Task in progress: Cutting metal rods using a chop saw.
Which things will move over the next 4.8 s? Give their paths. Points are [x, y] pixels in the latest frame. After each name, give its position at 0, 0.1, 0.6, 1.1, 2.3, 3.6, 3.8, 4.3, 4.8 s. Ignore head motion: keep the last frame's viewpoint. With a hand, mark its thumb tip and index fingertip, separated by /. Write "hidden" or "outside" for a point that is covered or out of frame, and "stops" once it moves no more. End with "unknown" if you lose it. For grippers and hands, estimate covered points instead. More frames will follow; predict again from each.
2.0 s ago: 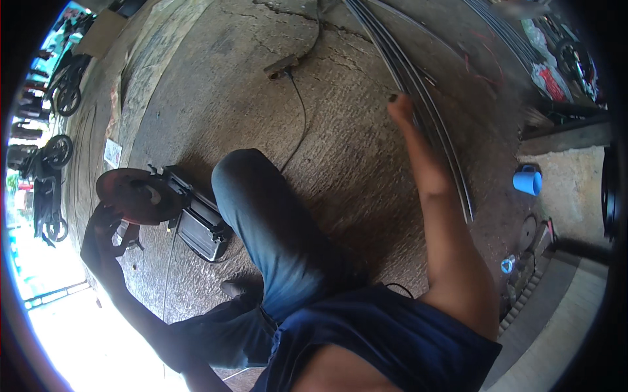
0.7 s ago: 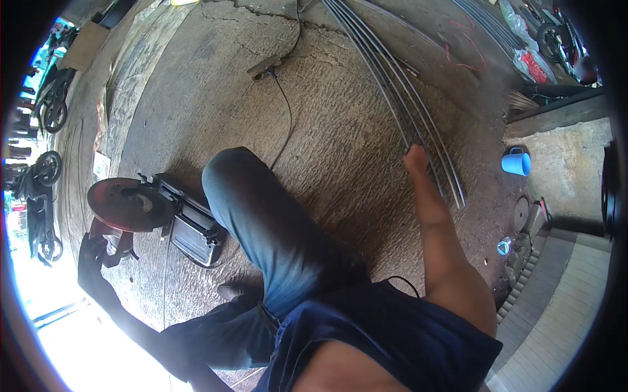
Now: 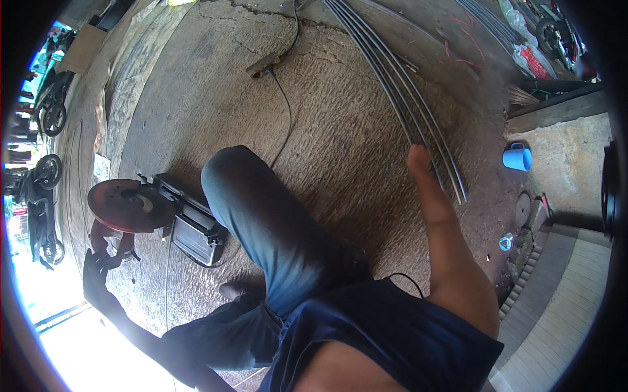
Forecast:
bunch of cut steel rods: [398, 84] [399, 86] [414, 129] [416, 131] [346, 43] stops
left hand: [86, 265]/[85, 248] [84, 266]/[83, 248] [81, 255]/[80, 234] [83, 257]/[81, 236] [88, 274]/[88, 258] [124, 316]/[121, 312] [128, 326]/[125, 323] [139, 309]/[136, 308] [144, 308]/[138, 306]
right hand: [414, 152]/[415, 154] [415, 155]/[415, 157] [374, 185]/[379, 185] [405, 178]/[413, 179] [342, 117]/[349, 113] [120, 99]/[121, 99] [115, 113]/[116, 113] [218, 194]/[227, 204] [227, 229]/[224, 237]

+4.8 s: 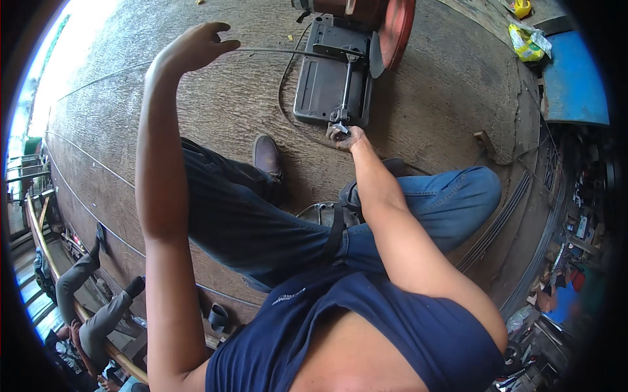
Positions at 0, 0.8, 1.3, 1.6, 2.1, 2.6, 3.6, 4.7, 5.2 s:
long steel rod: [142, 66] [142, 66] [142, 66] [142, 66] [142, 66] [142, 66] [246, 51] [244, 52] [275, 53]
left hand: [240, 43]/[227, 27] [253, 11]/[237, 4] [259, 16]/[242, 8] [256, 27]/[243, 13] [255, 31]/[239, 18] [255, 32]/[241, 17] [239, 65]/[240, 53] [243, 59]/[244, 50] [268, 55]/[267, 52]
right hand: [338, 125]/[331, 125] [347, 125]/[341, 127] [324, 138]/[333, 126] [302, 155]/[314, 135] [314, 135]/[324, 126] [342, 140]/[348, 142] [316, 161]/[326, 159] [312, 168]/[320, 164] [309, 170]/[317, 167]

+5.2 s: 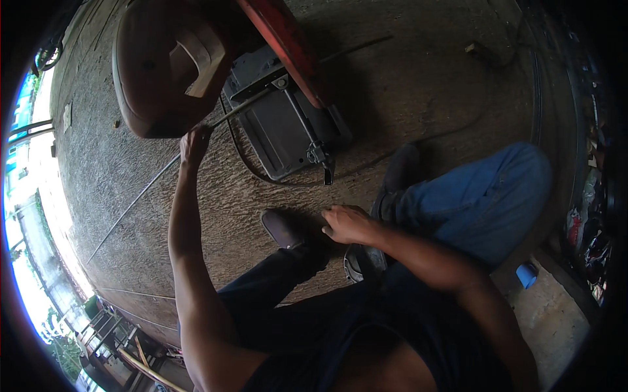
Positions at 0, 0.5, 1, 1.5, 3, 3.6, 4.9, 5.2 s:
red chop saw: [231, 59] [231, 59] [231, 59] [231, 59] [231, 59] [231, 59] [260, 68] [262, 71]
long steel rod: [204, 130] [176, 171] [176, 171] [166, 201] [268, 79] [255, 111] [310, 70] [317, 70]
left hand: [200, 135]/[198, 133] [96, 128]/[105, 114] [121, 68]/[116, 48] [29, 148]/[45, 115] [72, 203]/[89, 180] [70, 202]/[90, 182] [226, 88]/[178, 66] [225, 19]/[191, 43]
right hand: [323, 232]/[329, 221] [347, 179]/[355, 180] [346, 61]/[344, 64] [364, 41]/[361, 45] [438, 11]/[433, 17] [378, 40]/[371, 41] [324, 53]/[313, 62] [333, 53]/[325, 60]

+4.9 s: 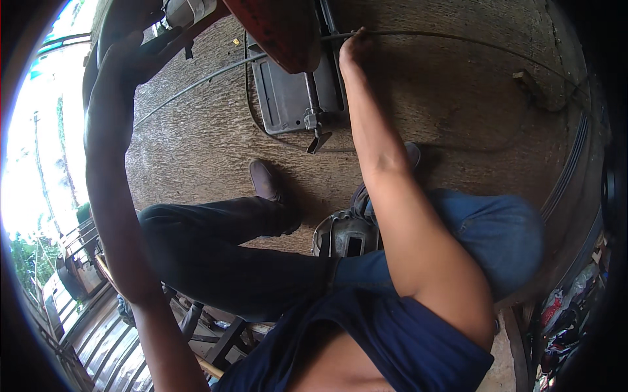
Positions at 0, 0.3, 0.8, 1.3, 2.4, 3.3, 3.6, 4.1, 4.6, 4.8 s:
red chop saw: [260, 24] [266, 28] [261, 19] [357, 21] [264, 50] [250, 66] [269, 49] [265, 53] stops
long steel rod: [329, 37] [334, 39] [330, 36] [410, 42] [341, 36] stops
left hand: [100, 77]/[124, 41] [136, 14]/[152, 14] outside outside [204, 94]/[218, 104] [192, 103]/[207, 100] [195, 95]/[216, 88] [195, 95]/[212, 98] [193, 99]/[212, 98] [189, 99]/[210, 95]
right hand: [365, 28]/[352, 34] [375, 30]/[366, 35] [358, 27]/[352, 33] [392, 31]/[387, 40] [355, 29]/[352, 34] unknown

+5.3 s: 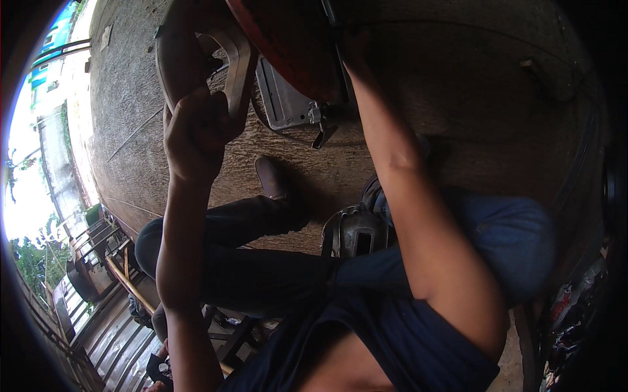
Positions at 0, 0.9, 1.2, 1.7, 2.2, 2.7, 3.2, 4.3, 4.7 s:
red chop saw: [257, 49] [255, 54] [255, 55] [234, 48] [230, 40] [215, 50] [217, 48] [229, 49] [237, 40]
metal vise crank handle: [322, 137] [322, 137] [322, 137] [322, 137] [322, 137] [319, 137] [319, 135] [328, 126] [343, 122]
long steel rod: [341, 25] [335, 27] [334, 27] [318, 51] stops
left hand: [194, 94]/[203, 87] [186, 100]/[201, 95] [191, 96]/[201, 96] [218, 83]/[221, 68] [225, 66]/[221, 51] [220, 74]/[219, 55] [224, 74]/[221, 49] [230, 65]/[225, 49] [233, 57]/[229, 40]
right hand: [351, 17]/[356, 18] [355, 23]/[361, 24] [360, 29]/[366, 30] [364, 50]/[373, 48] [319, 149]/[330, 127] [326, 129]/[338, 117] [328, 127]/[338, 122] [335, 125]/[349, 122] [347, 112]/[349, 115]

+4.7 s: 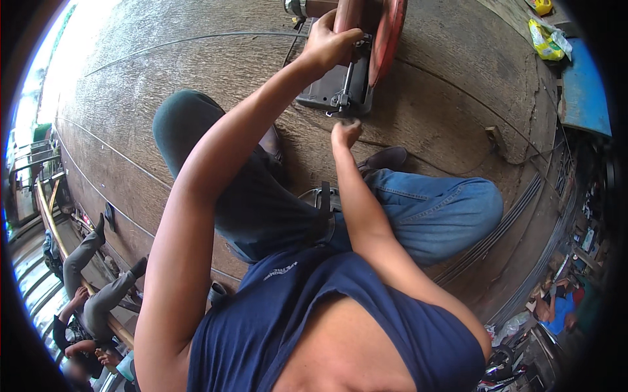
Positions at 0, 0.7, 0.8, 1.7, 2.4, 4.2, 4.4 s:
red chop saw: [361, 24] [350, 27] [357, 26] [353, 27] [350, 22] [377, 17] [375, 16]
metal vise crank handle: [343, 119] [334, 113] [339, 116] [338, 112] [330, 114] hidden hidden
left hand: [358, 31]/[351, 20] [352, 32]/[345, 23] [359, 31]/[351, 22] [351, 31]/[346, 21] [350, 28]/[344, 20] outside outside
right hand: [346, 114]/[345, 118] [330, 111]/[336, 112] [349, 110]/[338, 110] [331, 109]/[337, 115] [346, 98]/[341, 105] outside outside

